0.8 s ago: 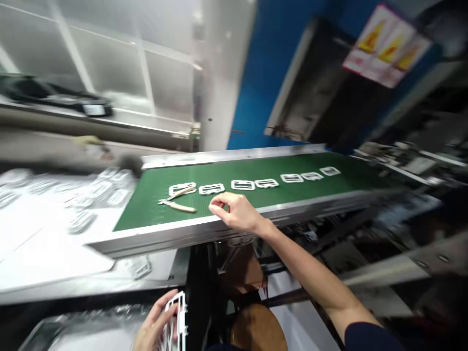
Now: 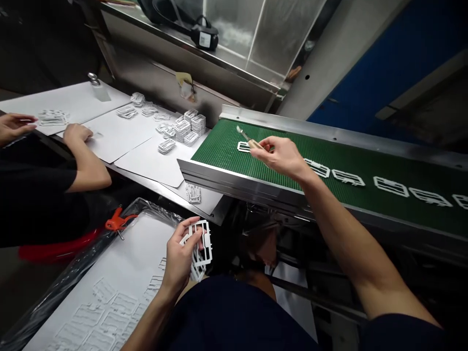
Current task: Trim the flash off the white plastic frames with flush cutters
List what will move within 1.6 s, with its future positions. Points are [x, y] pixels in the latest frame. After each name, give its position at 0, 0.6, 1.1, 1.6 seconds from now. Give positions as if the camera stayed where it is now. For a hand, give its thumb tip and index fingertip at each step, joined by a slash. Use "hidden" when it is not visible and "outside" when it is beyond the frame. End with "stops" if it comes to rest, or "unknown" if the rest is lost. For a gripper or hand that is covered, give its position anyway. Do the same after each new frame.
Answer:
flush cutters with tan handles: [250, 140] [286, 249] [278, 246] [290, 249]
white plastic frame: [201, 243] [243, 245] [255, 254] [255, 257]
small stack of white plastic frames: [196, 265] [232, 262] [242, 273] [241, 274]
left hand: [203, 228]/[199, 217] [245, 231]/[240, 226] [259, 243]/[252, 236] [258, 245]/[251, 238]
right hand: [254, 151]/[257, 153] [289, 250]/[269, 249] [264, 251]/[267, 244] [273, 252]/[276, 247]

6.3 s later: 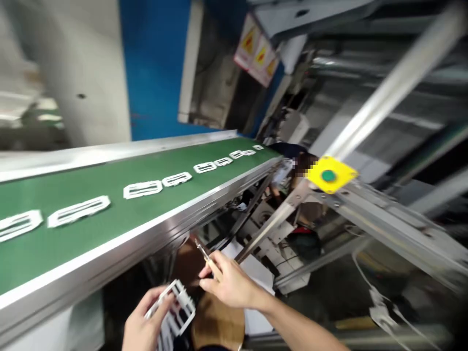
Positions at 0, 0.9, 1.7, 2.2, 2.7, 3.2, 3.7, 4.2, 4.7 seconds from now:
flush cutters with tan handles: [208, 260] outside outside outside outside outside outside [180, 347] [170, 337]
right hand: [210, 281]/[211, 272] outside outside outside outside [194, 348]/[184, 346] [190, 348]/[185, 343] [196, 339]/[195, 334] outside

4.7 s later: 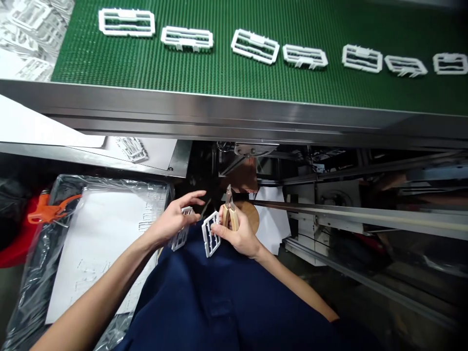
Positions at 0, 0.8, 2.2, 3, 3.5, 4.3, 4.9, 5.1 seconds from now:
flush cutters with tan handles: [230, 209] [232, 207] [225, 204] [222, 185] [226, 182] [108, 55] outside [119, 128]
white plastic frame: [211, 234] [209, 224] [184, 229] [199, 202] [202, 199] [179, 241] hidden hidden
small stack of white plastic frames: [181, 229] [187, 232] [172, 245] [177, 224] [177, 218] [178, 243] [127, 232] [88, 225]
white plastic frame: [127, 23] [127, 23] [127, 23] [127, 23] [127, 23] [127, 23] outside [141, 170]
left hand: [206, 214]/[208, 196] [204, 205]/[205, 197] [182, 199]/[204, 217] [192, 184]/[196, 194] [167, 179]/[192, 185] [180, 210]/[181, 214] [127, 197]/[139, 185] [83, 186]/[114, 177]
right hand: [212, 230]/[221, 220] [214, 229]/[221, 217] [229, 208]/[225, 201] [206, 207]/[213, 196] [210, 204]/[217, 193] [125, 100]/[117, 87] outside [96, 171]/[118, 147]

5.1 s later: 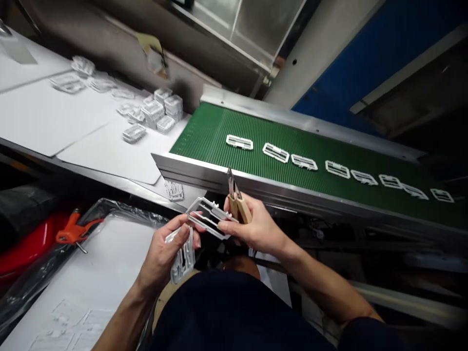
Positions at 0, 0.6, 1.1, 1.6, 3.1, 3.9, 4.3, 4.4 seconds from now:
flush cutters with tan handles: [235, 200] [258, 229] [259, 228] [259, 231] [244, 265] [242, 269] stops
small stack of white plastic frames: [181, 254] [210, 264] [212, 262] [205, 252] [197, 276] [194, 284] [192, 291] [193, 291]
white plastic frame: [210, 217] [229, 245] [231, 244] [233, 248] [222, 288] [220, 297] stops
left hand: [192, 225]/[198, 220] [225, 235]/[220, 242] [227, 235]/[221, 242] [228, 231]/[224, 235] [216, 276]/[209, 284] [212, 283]/[206, 291] [207, 287]/[203, 297] [208, 288]/[203, 298]
right hand: [220, 221]/[227, 208] [246, 246]/[248, 238] [248, 242]/[250, 236] [248, 250]/[250, 239] [234, 283]/[237, 277] [233, 289]/[235, 285] stops

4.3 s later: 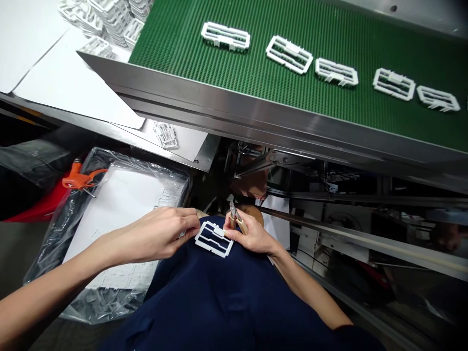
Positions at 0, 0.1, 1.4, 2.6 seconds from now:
left hand: [197, 231]/[194, 239] [197, 232]/[193, 240] [193, 239]/[188, 249] [207, 231]/[210, 238]

